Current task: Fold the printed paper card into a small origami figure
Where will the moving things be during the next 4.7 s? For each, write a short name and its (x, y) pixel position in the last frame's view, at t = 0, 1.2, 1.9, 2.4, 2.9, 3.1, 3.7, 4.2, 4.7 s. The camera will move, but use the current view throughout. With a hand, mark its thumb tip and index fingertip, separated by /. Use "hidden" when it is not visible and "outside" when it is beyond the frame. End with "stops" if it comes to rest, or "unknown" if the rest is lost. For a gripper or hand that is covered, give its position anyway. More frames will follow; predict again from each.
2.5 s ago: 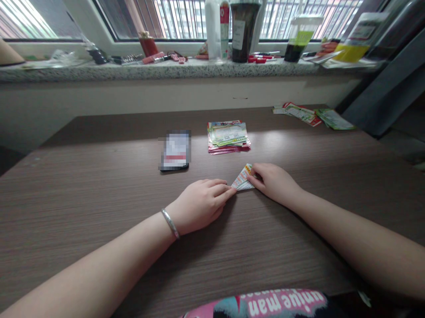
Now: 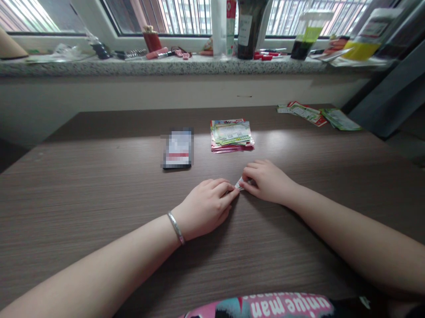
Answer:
left hand: (231, 204)/(240, 193) (229, 203)/(238, 194) (224, 201)/(236, 197) (229, 202)/(237, 195) (228, 203)/(234, 196) (229, 202)/(234, 196) (225, 203)/(229, 198) (228, 200)/(237, 193) (229, 206)/(232, 203)

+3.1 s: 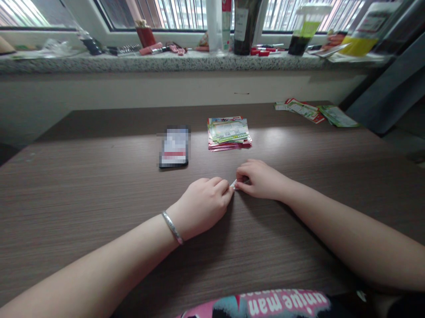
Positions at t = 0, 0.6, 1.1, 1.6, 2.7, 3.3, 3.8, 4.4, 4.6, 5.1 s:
folded green and white printed paper: (236, 184) (236, 184) (234, 184) (237, 179) (228, 172) stops
left hand: (226, 200)/(231, 194) (222, 202)/(226, 197) (224, 198)/(234, 192) (226, 205)/(229, 202) (229, 205)/(235, 197) (226, 205)/(234, 192) (226, 204)/(234, 194) (223, 212)/(234, 195) stops
right hand: (236, 185)/(240, 184) (236, 186)/(240, 185) (234, 189)/(238, 188) (242, 179)/(241, 176) (236, 171)/(237, 171) (240, 186)/(233, 186) (240, 179)/(234, 179) (242, 169)/(236, 170) (243, 169)/(236, 169) (242, 185)/(236, 185)

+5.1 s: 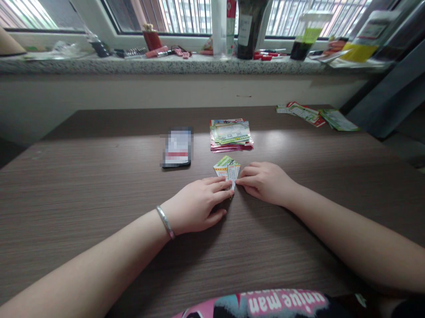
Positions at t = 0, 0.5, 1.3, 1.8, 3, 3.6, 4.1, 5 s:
left hand: (225, 211)/(236, 194) (223, 212)/(235, 194) (221, 211)/(233, 202) (219, 212)/(233, 205) (215, 193)/(229, 193) (222, 192)/(232, 182) (218, 188)/(224, 182) (212, 191)/(211, 185)
right hand: (243, 186)/(237, 186) (241, 194)/(234, 196) (244, 175)/(239, 177) (245, 167)/(242, 168) (244, 170)/(236, 166) (238, 186)/(233, 168) (237, 189)/(233, 169) (245, 184)/(239, 181)

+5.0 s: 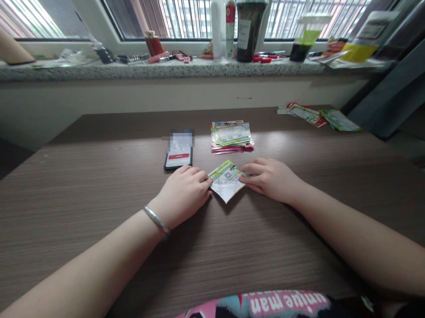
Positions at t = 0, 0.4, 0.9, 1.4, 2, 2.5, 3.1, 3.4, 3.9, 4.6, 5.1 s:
left hand: (213, 192)/(212, 186) (209, 180)/(205, 184) (220, 181)/(207, 184) (213, 182)/(208, 179) (208, 178)/(209, 179) (216, 187)/(222, 183) (224, 203)/(227, 188) (226, 204)/(222, 201) (220, 189)/(217, 192) (225, 195)/(220, 196) (219, 186)/(219, 188)
right hand: (246, 185)/(240, 182) (248, 182)/(249, 184) (231, 183)/(246, 181) (242, 182)/(249, 180) (249, 178)/(246, 181) (244, 184)/(242, 184) (244, 187)/(243, 187) (241, 191)/(241, 191) stops

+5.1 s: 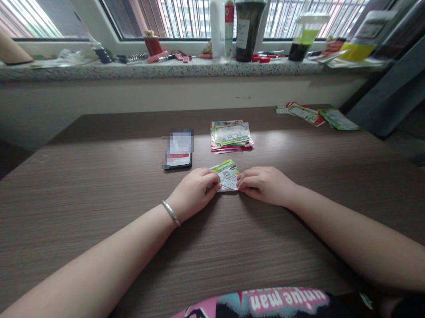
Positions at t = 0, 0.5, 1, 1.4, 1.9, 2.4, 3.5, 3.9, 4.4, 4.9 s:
left hand: (219, 185)/(219, 187) (219, 184)/(220, 187) (219, 180)/(219, 183) (219, 182)/(219, 183) (219, 181)/(215, 183) (218, 180)/(214, 182) (217, 188)/(222, 182) (217, 188)/(222, 182) (219, 189)/(223, 182) (223, 195)/(230, 183)
right hand: (244, 189)/(240, 192) (244, 187)/(240, 188) (240, 187)/(235, 185) (240, 185)/(232, 184) (240, 185)/(232, 183) (239, 185)/(232, 185) (240, 184)/(235, 183) (240, 184)/(236, 183) (242, 183)/(237, 184) (245, 182)/(241, 184)

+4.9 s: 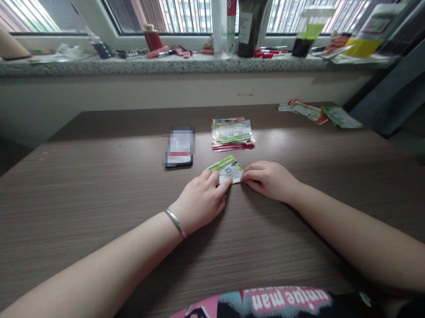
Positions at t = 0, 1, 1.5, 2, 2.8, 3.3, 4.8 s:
right hand: (246, 181)/(242, 182) (246, 182)/(239, 182) (246, 182)/(240, 183) (246, 183)/(240, 183) (249, 183)/(247, 185) (257, 182)/(253, 186) (245, 184)/(240, 186)

